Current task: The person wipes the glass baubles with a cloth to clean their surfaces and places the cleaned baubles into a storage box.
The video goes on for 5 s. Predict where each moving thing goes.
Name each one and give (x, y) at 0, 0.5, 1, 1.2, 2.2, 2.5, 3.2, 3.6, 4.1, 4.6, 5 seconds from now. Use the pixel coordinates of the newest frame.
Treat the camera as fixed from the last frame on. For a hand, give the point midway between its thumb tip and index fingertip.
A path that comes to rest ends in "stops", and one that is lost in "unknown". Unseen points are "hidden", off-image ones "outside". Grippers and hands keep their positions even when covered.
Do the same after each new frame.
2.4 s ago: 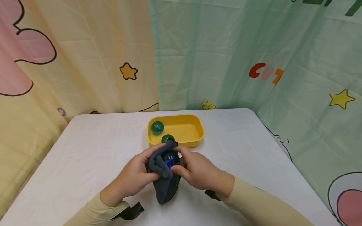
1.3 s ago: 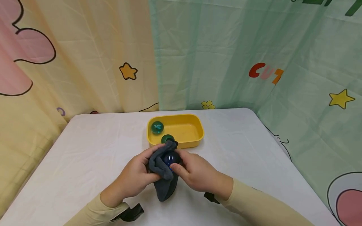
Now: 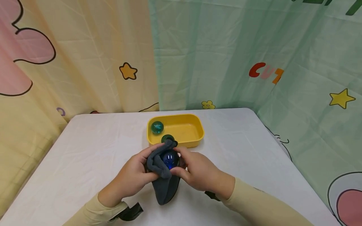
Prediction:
left hand: (163, 159) (161, 155) (164, 160) (163, 157) (162, 155) (164, 159) (164, 158) (161, 156) (163, 159) (159, 156) (156, 155)
right hand: (169, 163) (168, 159) (170, 161) (168, 159) (169, 159) (169, 162) (169, 161) (167, 160) (168, 159) (164, 160) (164, 155)

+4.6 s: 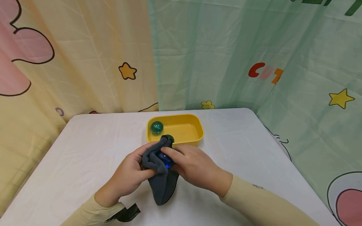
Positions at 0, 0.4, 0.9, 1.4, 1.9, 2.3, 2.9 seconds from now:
blue glass bauble: (166, 159) (165, 155) (178, 130) (180, 124) (177, 127) (178, 130) (178, 130)
dark gray cloth: (160, 172) (157, 171) (122, 152) (131, 159) stops
left hand: (159, 156) (156, 155) (125, 147) (134, 160) (138, 168) stops
right hand: (164, 161) (164, 156) (176, 132) (177, 125) (175, 128) (176, 132) (175, 131)

